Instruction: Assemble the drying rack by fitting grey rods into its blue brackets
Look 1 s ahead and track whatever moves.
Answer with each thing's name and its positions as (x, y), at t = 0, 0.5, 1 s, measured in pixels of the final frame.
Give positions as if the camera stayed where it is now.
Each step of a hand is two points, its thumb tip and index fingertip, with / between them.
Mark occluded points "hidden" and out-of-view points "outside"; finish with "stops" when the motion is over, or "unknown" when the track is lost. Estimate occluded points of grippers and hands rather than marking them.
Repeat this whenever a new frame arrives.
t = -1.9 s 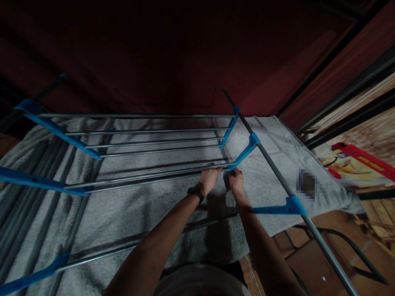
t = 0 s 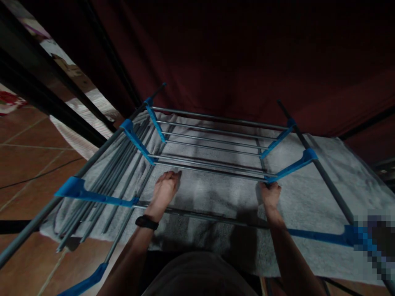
left hand: (176, 181)/(179, 177) (155, 169)/(149, 163) (156, 168)/(154, 165)

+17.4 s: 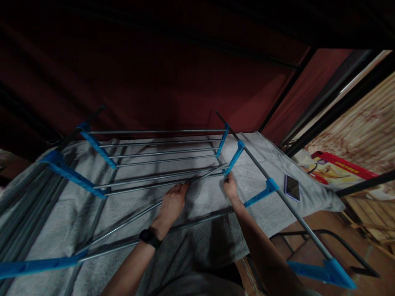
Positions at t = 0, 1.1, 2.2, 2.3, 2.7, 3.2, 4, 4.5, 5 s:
grey metal rod: (170, 198) (166, 185) (160, 175) (163, 174) (165, 174) (163, 167) (169, 170) stops
left hand: (180, 193)/(188, 184) (186, 180)/(195, 172) (186, 174)/(195, 167) (186, 174)/(195, 168) (186, 173)/(195, 165) (186, 168)/(195, 162) (187, 172)/(196, 165) (183, 172)/(187, 169) unknown
right hand: (224, 182)/(226, 171) (224, 182)/(226, 171) (226, 178)/(229, 169) (229, 174)/(234, 165) (232, 166)/(232, 157) (232, 167)/(231, 157) (228, 171)/(230, 163) (215, 177)/(212, 166) (139, 174)/(124, 175)

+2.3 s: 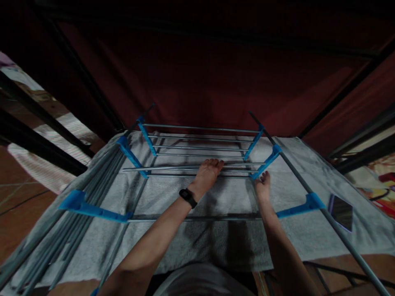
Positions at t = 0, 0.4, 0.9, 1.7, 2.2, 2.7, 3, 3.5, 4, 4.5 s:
grey metal rod: (193, 166) (194, 166) (193, 160) (198, 163) (197, 165) stops
right hand: (255, 178)/(263, 170) (261, 170)/(262, 160) (261, 171)/(262, 160) (256, 175)/(259, 167) (243, 178)/(241, 166) (175, 162)/(164, 161) (149, 167)/(144, 167) (134, 166)/(136, 163) stops

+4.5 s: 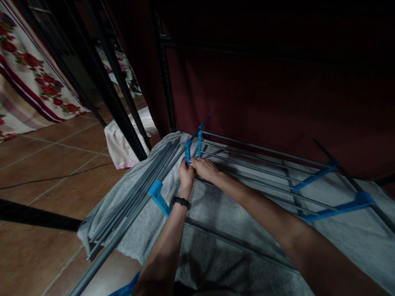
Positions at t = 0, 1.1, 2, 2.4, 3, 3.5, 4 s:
grey metal rod: (252, 183) (251, 184) (252, 183) (253, 183) (245, 177) stops
drying rack frame with blue brackets: (243, 197) (241, 198) (242, 197) (243, 197) (237, 191) stops
right hand: (191, 165)/(191, 165) (192, 164)/(190, 165) (203, 168)/(203, 167) (201, 168)/(203, 167) (211, 171)/(212, 167) stops

